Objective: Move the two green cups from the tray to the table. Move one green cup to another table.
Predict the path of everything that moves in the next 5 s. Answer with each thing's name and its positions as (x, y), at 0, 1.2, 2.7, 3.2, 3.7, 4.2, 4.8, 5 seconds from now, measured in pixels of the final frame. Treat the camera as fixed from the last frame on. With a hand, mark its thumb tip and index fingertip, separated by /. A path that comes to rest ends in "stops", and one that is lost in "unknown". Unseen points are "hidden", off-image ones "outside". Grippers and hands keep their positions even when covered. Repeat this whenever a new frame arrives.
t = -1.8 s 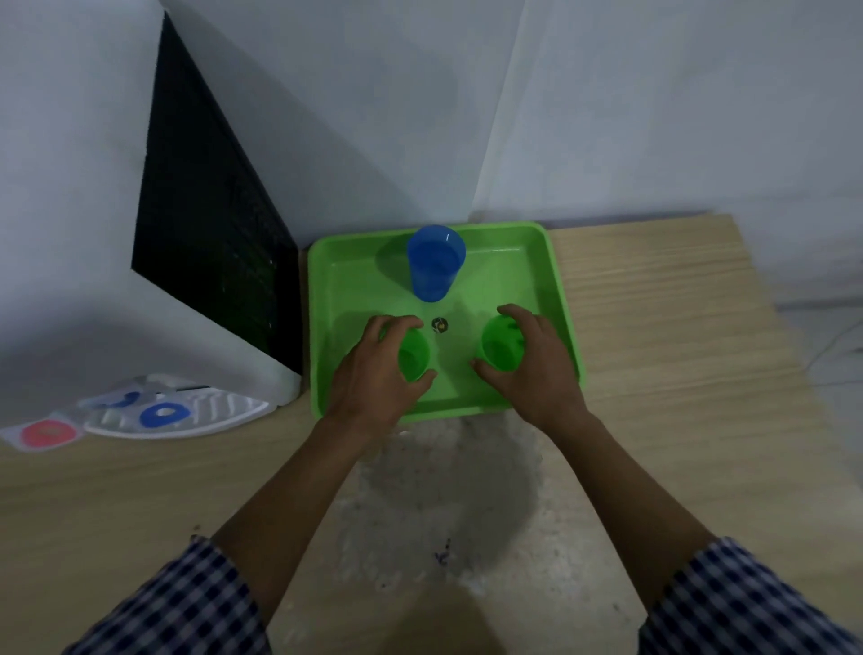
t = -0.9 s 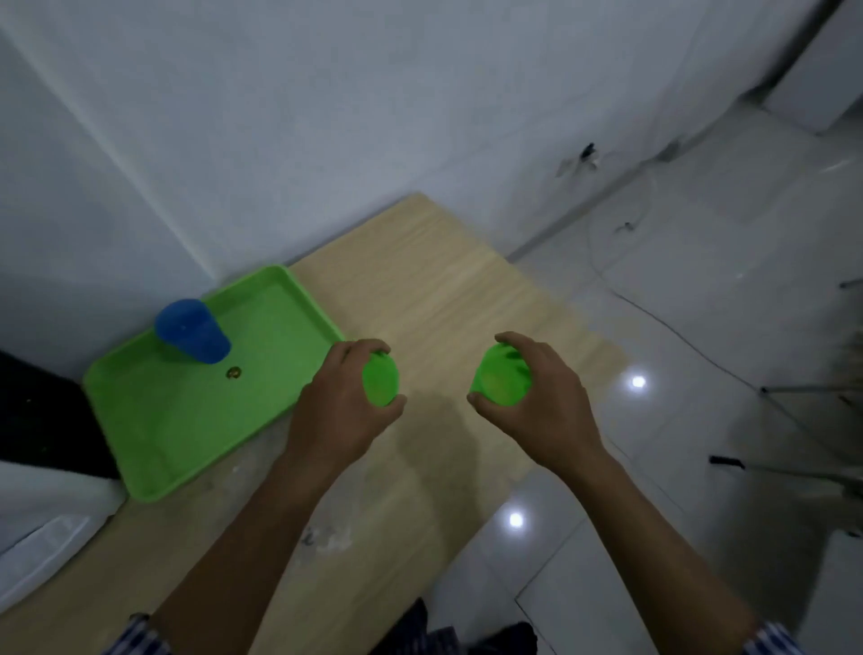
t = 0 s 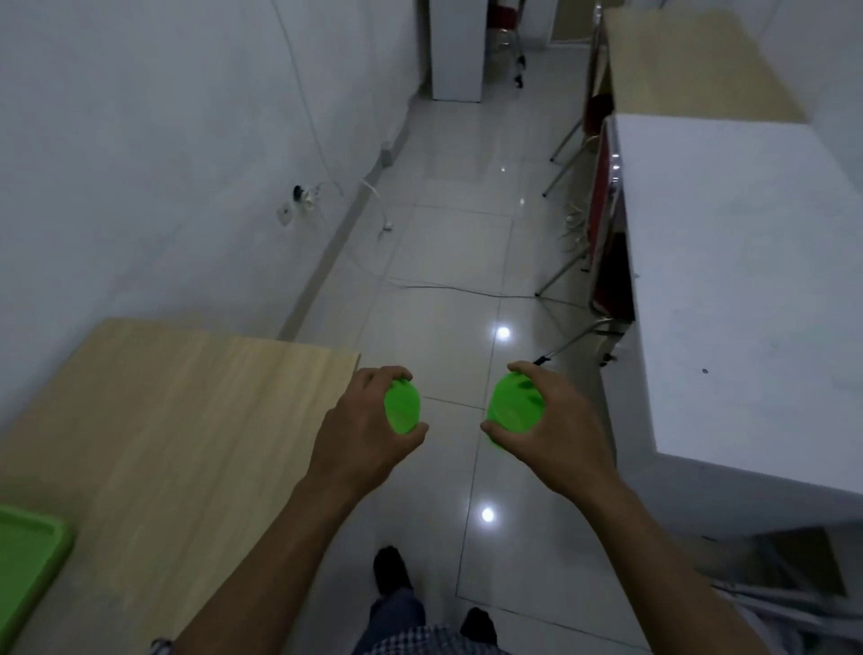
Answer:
green plastic cup: (401, 406) (559, 230) (688, 162) (701, 160) (710, 167) (709, 152) (697, 163) (696, 163)
green plastic cup: (515, 405) (635, 259) (743, 179) (740, 166) (744, 170) stops
left hand: (428, 429)/(411, 376) (574, 247)/(573, 210) (696, 169)/(701, 146) (709, 165)/(713, 143) (718, 172)/(722, 149) (688, 140)/(689, 127) (666, 200)/(675, 171) (664, 200)/(675, 171)
right hand: (483, 429)/(508, 368) (608, 260)/(644, 235) (720, 171)/(753, 160) (721, 161)/(750, 150) (728, 163)/(757, 152) (748, 135)/(771, 128) (685, 166)/(700, 145) (685, 165)/(697, 149)

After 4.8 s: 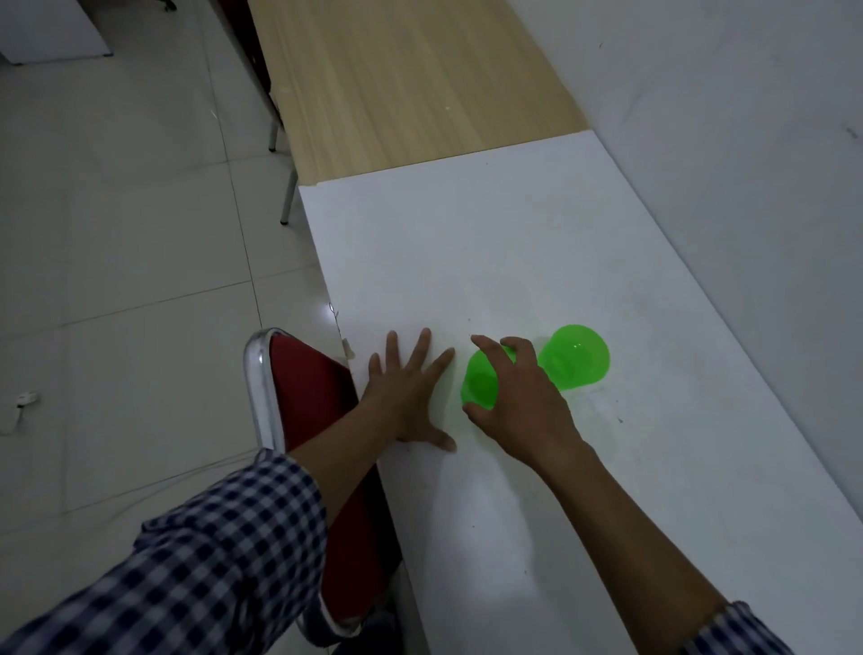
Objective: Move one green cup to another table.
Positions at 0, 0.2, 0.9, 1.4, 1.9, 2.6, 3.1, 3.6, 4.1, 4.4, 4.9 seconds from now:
green plastic cup: (484, 380) (483, 381) (549, 604) outside outside (24, 327) (126, 154) (185, 51) outside outside outside
left hand: (455, 449)/(448, 347) (452, 449)/(447, 347) (396, 570)/(383, 480) outside outside outside (5, 142)/outside (92, 22)/(98, 4) outside outside outside
right hand: (466, 405)/(476, 336) (466, 407)/(473, 348) outside/(538, 536) outside outside outside (83, 166)/(96, 106) (141, 45)/(166, 4) outside outside outside

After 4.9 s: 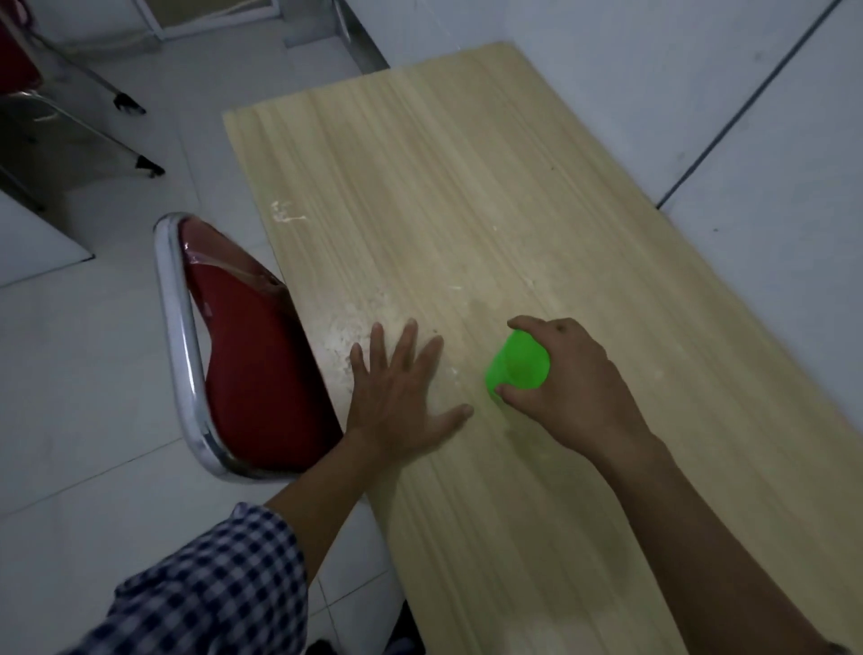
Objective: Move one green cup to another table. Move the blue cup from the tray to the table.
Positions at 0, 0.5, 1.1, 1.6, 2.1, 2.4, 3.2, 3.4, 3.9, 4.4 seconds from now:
green plastic cup: (519, 365) (488, 287) (473, 270) (484, 272) (484, 272) (484, 272) hidden hidden hidden hidden
left hand: (472, 406)/(435, 334) (471, 402)/(435, 332) (468, 401)/(434, 331) (461, 398)/(431, 340) outside/(271, 616) outside unknown
right hand: (496, 390)/(511, 319) (467, 306)/(478, 244) (450, 289)/(468, 213) (501, 395)/(535, 344) (355, 625)/(390, 524) outside outside outside unknown

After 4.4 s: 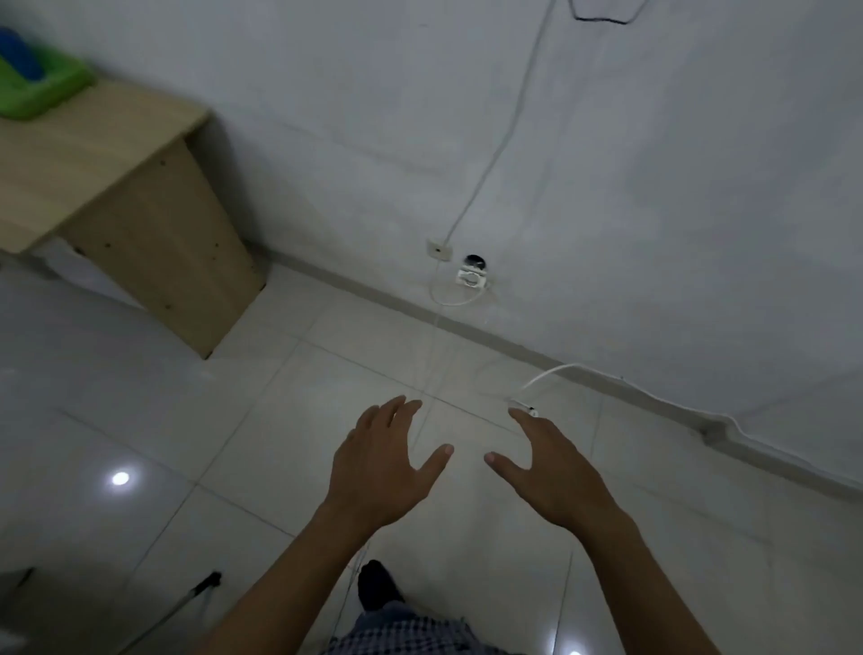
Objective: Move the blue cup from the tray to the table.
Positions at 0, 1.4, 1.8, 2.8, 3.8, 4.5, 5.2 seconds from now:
left hand: (449, 446)/(415, 397) (49, 328)/(25, 333) outside outside outside outside outside
right hand: (487, 447)/(512, 400) (124, 309)/(136, 292) outside outside outside outside outside/(2, 20)

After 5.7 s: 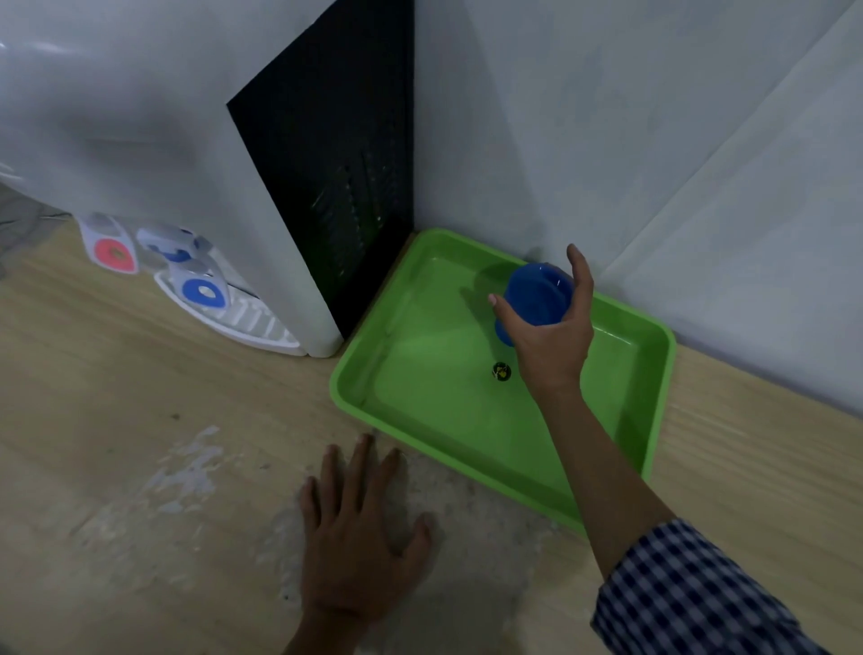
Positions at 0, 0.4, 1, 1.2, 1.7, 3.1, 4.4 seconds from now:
blue plastic cup: (534, 300) (536, 304) (600, 626) outside outside hidden hidden
left hand: (428, 528)/(394, 457) (428, 527)/(392, 459) (414, 586)/(391, 500) outside/(404, 630) outside unknown
right hand: (492, 298)/(568, 250) (496, 301)/(564, 254) outside/(669, 598) outside unknown

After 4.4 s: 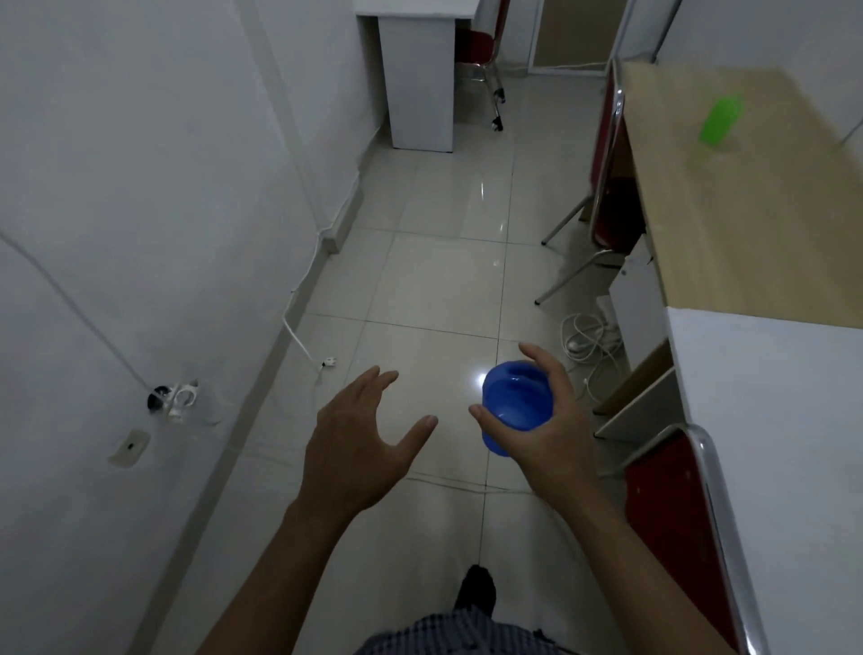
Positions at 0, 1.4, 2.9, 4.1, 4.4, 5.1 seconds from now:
blue plastic cup: (516, 401) (502, 96) outside outside outside outside
left hand: (434, 420)/(394, 370) (466, 114)/(450, 102) outside outside outside outside
right hand: (473, 416)/(519, 346) (480, 99)/(507, 77) outside outside outside outside

